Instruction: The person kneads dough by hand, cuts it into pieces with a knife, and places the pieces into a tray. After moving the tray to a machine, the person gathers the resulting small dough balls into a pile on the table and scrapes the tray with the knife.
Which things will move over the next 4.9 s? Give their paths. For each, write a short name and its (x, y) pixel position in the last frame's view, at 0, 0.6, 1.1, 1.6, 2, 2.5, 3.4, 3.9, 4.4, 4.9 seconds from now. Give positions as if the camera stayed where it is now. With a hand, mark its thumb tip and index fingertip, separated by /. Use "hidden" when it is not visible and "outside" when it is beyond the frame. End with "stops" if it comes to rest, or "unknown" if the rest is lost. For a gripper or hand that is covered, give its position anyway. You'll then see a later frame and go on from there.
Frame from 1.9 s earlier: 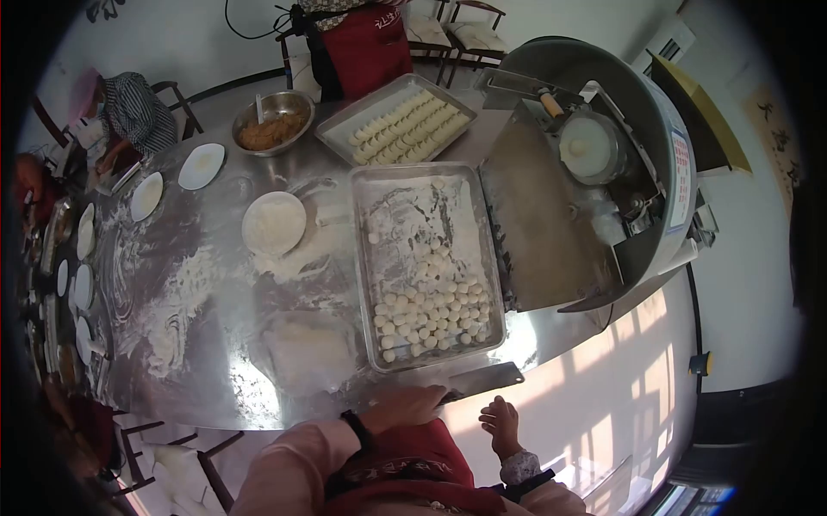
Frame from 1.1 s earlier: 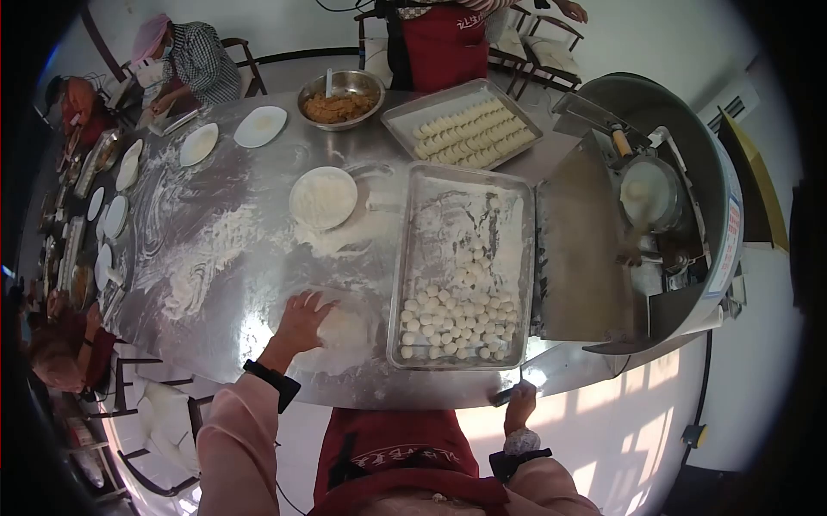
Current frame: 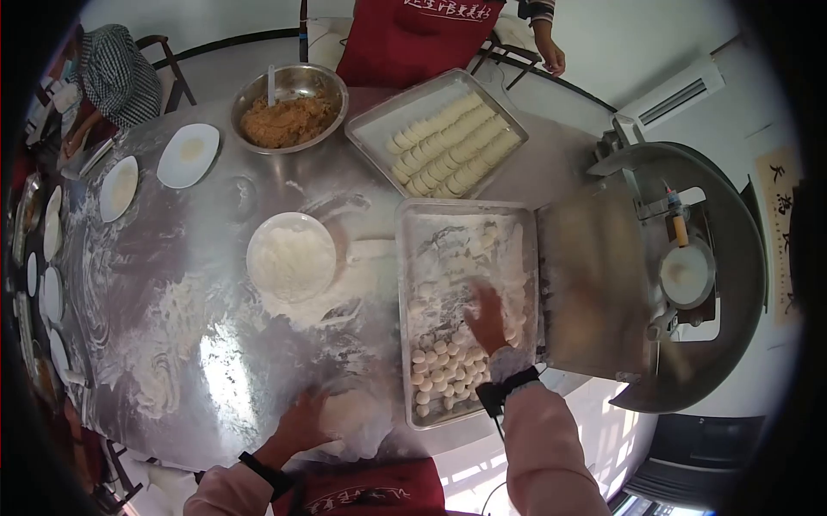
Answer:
right hand: (465, 312)/(473, 285) (456, 267)/(462, 247) (465, 294)/(476, 268) (440, 321)/(441, 297) (431, 328)/(429, 303) (458, 329)/(458, 318) (434, 372)/(451, 342) (449, 316)/(458, 286) (446, 282)/(464, 249) (467, 275)/(481, 249)

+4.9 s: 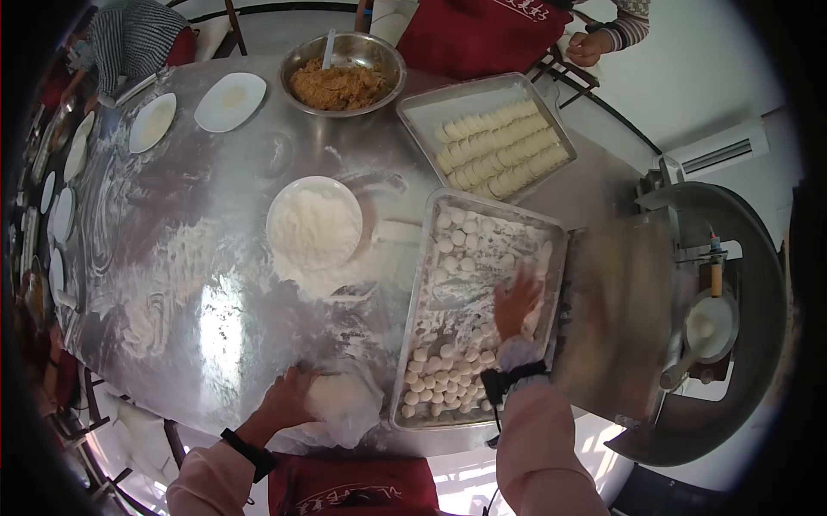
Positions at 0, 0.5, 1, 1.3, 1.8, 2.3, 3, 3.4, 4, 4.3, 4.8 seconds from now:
right hand: (491, 281)/(512, 258) (487, 327)/(509, 305) (477, 365)/(504, 345) (459, 357)/(469, 330) (481, 312)/(505, 286) (506, 259)/(527, 244) (436, 320)/(448, 288) (437, 397)/(457, 370) (448, 402)/(477, 376) (431, 326)/(440, 285) (418, 384)/(431, 347)

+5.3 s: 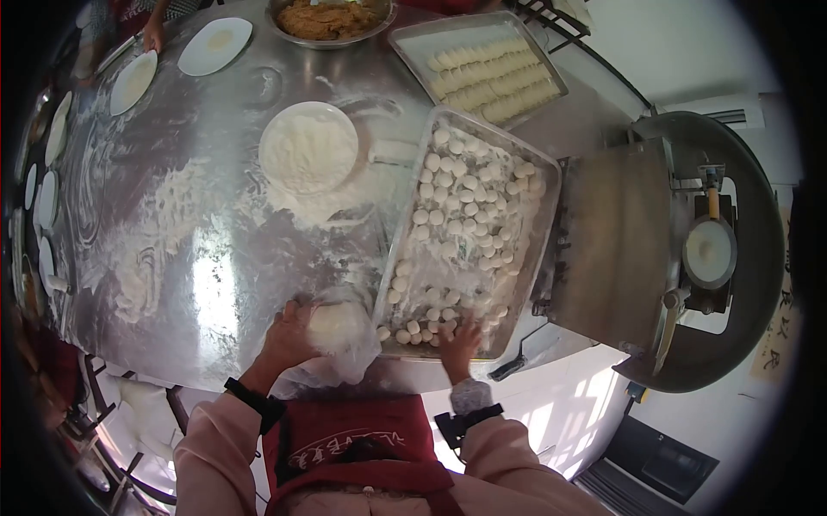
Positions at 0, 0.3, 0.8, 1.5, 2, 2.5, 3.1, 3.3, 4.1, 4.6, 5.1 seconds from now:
dough in a clear plastic bag: (339, 334) (336, 334) (335, 334) (338, 335) (337, 335) (334, 340) (326, 346) stops
left hand: (328, 355)/(318, 301) (329, 354)/(318, 300) (328, 355)/(314, 300) (329, 357)/(315, 300) (328, 358)/(317, 300) (317, 359)/(308, 311) (419, 403)/(424, 386) (440, 414)/(444, 398) (313, 173)/(308, 153) (319, 157)/(322, 142) (506, 130)/(496, 118)
right hand: (438, 327)/(472, 306) (432, 282)/(455, 253) (480, 310)/(503, 289) (525, 299)/(536, 296) (486, 274)/(509, 257) (517, 367)/(520, 358) (669, 357)/(664, 346) (683, 344)/(674, 330) unknown

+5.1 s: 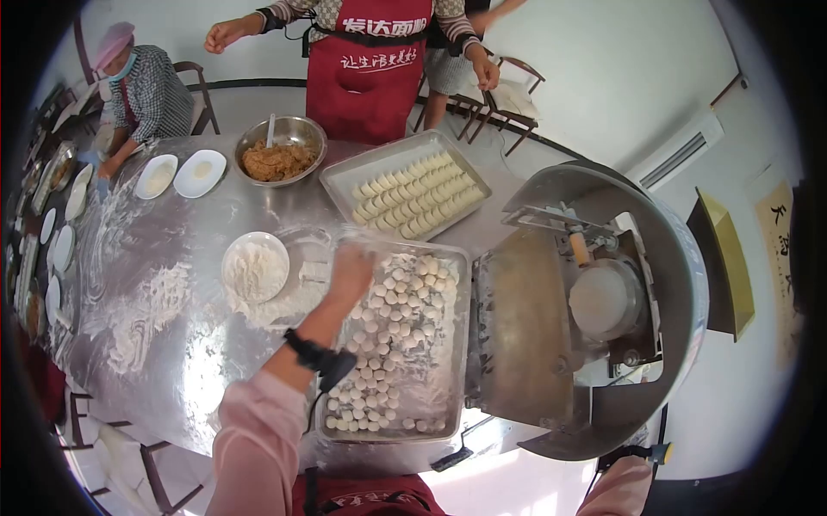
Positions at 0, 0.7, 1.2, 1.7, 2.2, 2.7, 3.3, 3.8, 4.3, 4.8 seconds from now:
left hand: (363, 245)/(359, 237) (293, 452)/(292, 441) outside outside outside outside stops

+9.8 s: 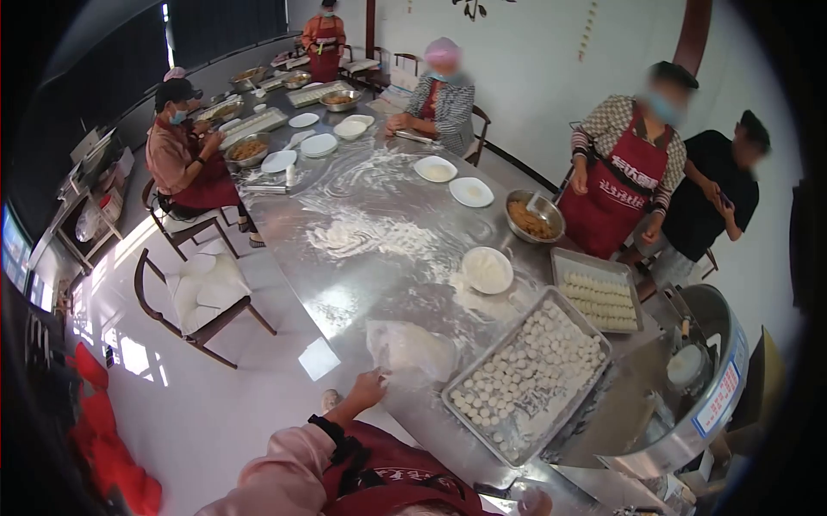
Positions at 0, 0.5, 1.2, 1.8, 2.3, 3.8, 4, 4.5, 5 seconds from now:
metal tray of small dough balls: (530, 374) (530, 374) (530, 374) (530, 374) (530, 374) (530, 374) (530, 374) (537, 375) (494, 304)
left hand: (387, 384)/(389, 373) (267, 301)/(254, 283) (332, 231)/(322, 215) (338, 197)/(338, 189) (389, 234)/(397, 229) (409, 240)/(417, 237) (441, 237)/(451, 233) (564, 303)/(571, 299) (441, 220)/(442, 212)
right hand: (522, 499)/(527, 491) (364, 367)/(369, 361) (421, 277)/(435, 280) (441, 239)/(455, 236) (394, 248)/(402, 244) (477, 293)/(490, 301) (502, 374)/(513, 380) (474, 428)/(475, 434) (506, 391)/(504, 401)

